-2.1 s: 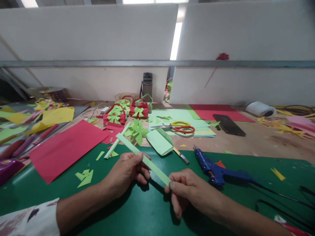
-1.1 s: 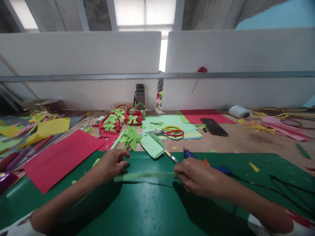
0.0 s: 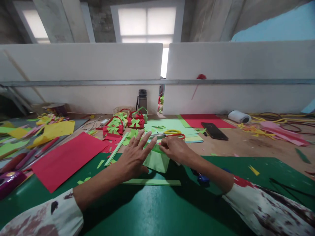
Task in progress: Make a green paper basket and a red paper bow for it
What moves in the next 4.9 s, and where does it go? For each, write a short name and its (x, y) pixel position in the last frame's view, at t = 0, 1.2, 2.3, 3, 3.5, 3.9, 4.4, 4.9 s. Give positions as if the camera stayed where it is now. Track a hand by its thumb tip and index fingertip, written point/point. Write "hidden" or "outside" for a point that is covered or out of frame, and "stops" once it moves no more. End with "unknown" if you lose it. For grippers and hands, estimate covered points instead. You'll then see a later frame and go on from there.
folded green paper basket: (157, 159) (157, 167) (155, 165) (158, 168) (155, 163) (155, 163) (157, 165) (156, 166)
left hand: (145, 168)/(157, 139) (146, 165)/(158, 155) (157, 171)/(157, 148) (157, 178)/(161, 151) (152, 167)/(156, 159) (156, 173)/(154, 154) (153, 175)/(157, 156) (154, 176)/(155, 155)
right hand: (160, 146)/(163, 150) (164, 168)/(158, 146) (166, 162)/(161, 153) (167, 166)/(165, 162) (168, 166)/(168, 168) (168, 167)/(168, 169) (166, 168)/(168, 172) (166, 167)/(164, 174)

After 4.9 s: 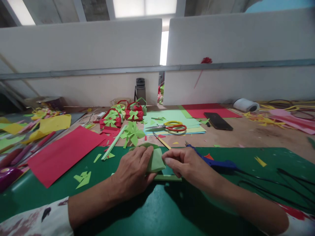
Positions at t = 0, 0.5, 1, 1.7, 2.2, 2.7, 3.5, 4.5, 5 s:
long light green paper strip: (161, 178) (161, 178) (161, 178) (161, 178) (162, 178) (163, 174) (156, 173) (150, 180) (150, 180)
folded green paper basket: (156, 160) (157, 162) (158, 163) (152, 158) (155, 163) (154, 161) (141, 145) (153, 155) (156, 153)
left hand: (153, 170)/(154, 148) (156, 171)/(157, 151) (158, 172)/(159, 153) (151, 166)/(152, 148) (155, 171)/(156, 154) (154, 166)/(156, 150) (144, 153)/(141, 134) (153, 163)/(155, 146) (155, 160)/(156, 143)
right hand: (165, 161)/(163, 168) (162, 166)/(164, 170) (160, 167)/(162, 174) (176, 155)/(178, 162) (177, 178)/(176, 180) (177, 176)/(178, 180) (175, 134)/(173, 133) (201, 154)/(199, 150) (217, 168)/(204, 157)

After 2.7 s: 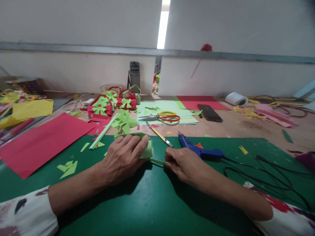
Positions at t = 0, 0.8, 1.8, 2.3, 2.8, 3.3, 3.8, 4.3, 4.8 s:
long light green paper strip: (156, 162) (148, 161) (142, 169) stops
folded green paper basket: (147, 149) (134, 133) (146, 144) (149, 142) (148, 140) (148, 140) (148, 149) stops
blue hot glue gun: (196, 150) (196, 150) (196, 150) (198, 151) (180, 164) (164, 174) (164, 175) (165, 175) (167, 179)
left hand: (147, 155)/(149, 139) (137, 142)/(134, 122) (145, 151)/(148, 135) (148, 149)/(150, 132) (148, 151)/(149, 132) (149, 151)/(148, 132) (146, 161)/(150, 141) stops
right hand: (169, 163)/(169, 168) (170, 122)/(168, 122) (194, 143)/(191, 139) (207, 156)/(196, 146) (186, 185)/(178, 175) (178, 194)/(175, 189) (178, 197)/(172, 188) (178, 195)/(175, 188) (180, 199)/(176, 188)

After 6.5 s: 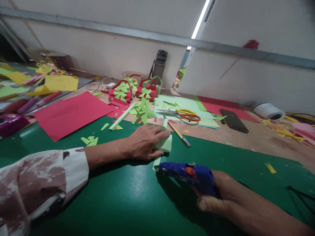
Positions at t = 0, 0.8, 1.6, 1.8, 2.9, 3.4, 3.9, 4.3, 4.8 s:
long light green paper strip: (157, 161) (157, 161) (157, 161) (157, 161) (157, 161) (155, 155) (153, 149) (152, 145) (154, 147)
folded green paper basket: (166, 143) (167, 144) (165, 142) (164, 137) (157, 123) (151, 126) (150, 125) (141, 116) (139, 115)
blue hot glue gun: (192, 175) (185, 207) (202, 143) (205, 146) (203, 132) stops
left hand: (163, 154)/(170, 136) (164, 153)/(170, 135) (164, 153)/(171, 135) (163, 146)/(168, 127) (162, 122)/(158, 113) (157, 116)/(154, 114) (153, 113)/(153, 114) (145, 104)/(145, 105) (143, 104)/(142, 103)
right hand: (199, 198)/(187, 181) (213, 191)/(180, 183) (218, 151)/(203, 135) (213, 150)/(207, 133) (151, 132)/(151, 133) unknown

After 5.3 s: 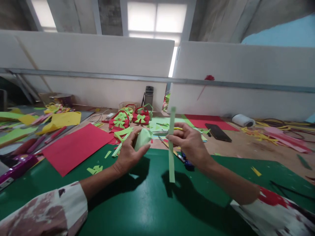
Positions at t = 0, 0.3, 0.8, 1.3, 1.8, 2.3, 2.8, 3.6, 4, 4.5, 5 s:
long light green paper strip: (171, 144) (184, 146) (189, 146) (217, 151) (227, 146) (229, 148) (217, 145) (226, 151) (228, 151) (230, 151) (237, 154)
folded green paper basket: (143, 139) (151, 148) (153, 150) (155, 154) (162, 163) (165, 166) (167, 166) stops
left hand: (148, 144)/(143, 129) (153, 158)/(152, 137) (154, 160)/(154, 140) (156, 164)/(157, 145) (163, 175)/(163, 154) (166, 177)/(165, 156) (166, 177)/(167, 157) (167, 177)/(168, 158) stops
right hand: (166, 137)/(169, 129) (176, 151)/(178, 145) (177, 170)/(181, 177) (178, 160)/(179, 171) (181, 157)/(183, 170) (180, 159)/(181, 172) (176, 160)/(182, 178) (175, 158)/(182, 181) (175, 158)/(181, 182) (175, 157)/(180, 181) (176, 156)/(181, 182)

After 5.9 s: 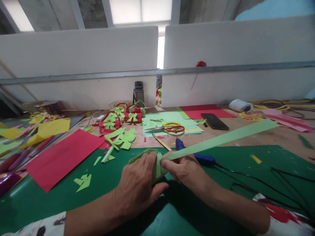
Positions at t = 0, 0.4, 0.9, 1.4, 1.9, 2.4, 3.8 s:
long light green paper strip: (216, 142) (208, 133) (210, 129) (184, 126) (185, 125) (185, 125) (168, 202)
folded green paper basket: (157, 168) (149, 187) (152, 184) (151, 182) (153, 186) (151, 187) (156, 185)
left hand: (161, 181)/(159, 157) (161, 164)/(158, 175) (161, 160)/(155, 173) (159, 157)/(154, 170) (164, 163)/(161, 167) (164, 161)/(160, 169) (161, 155)/(159, 166)
right hand: (164, 162)/(174, 172) (163, 165)/(170, 170) (166, 164)/(173, 167) (165, 170)/(163, 169) (166, 164)/(168, 171) (165, 164)/(167, 171) (167, 166)/(158, 156)

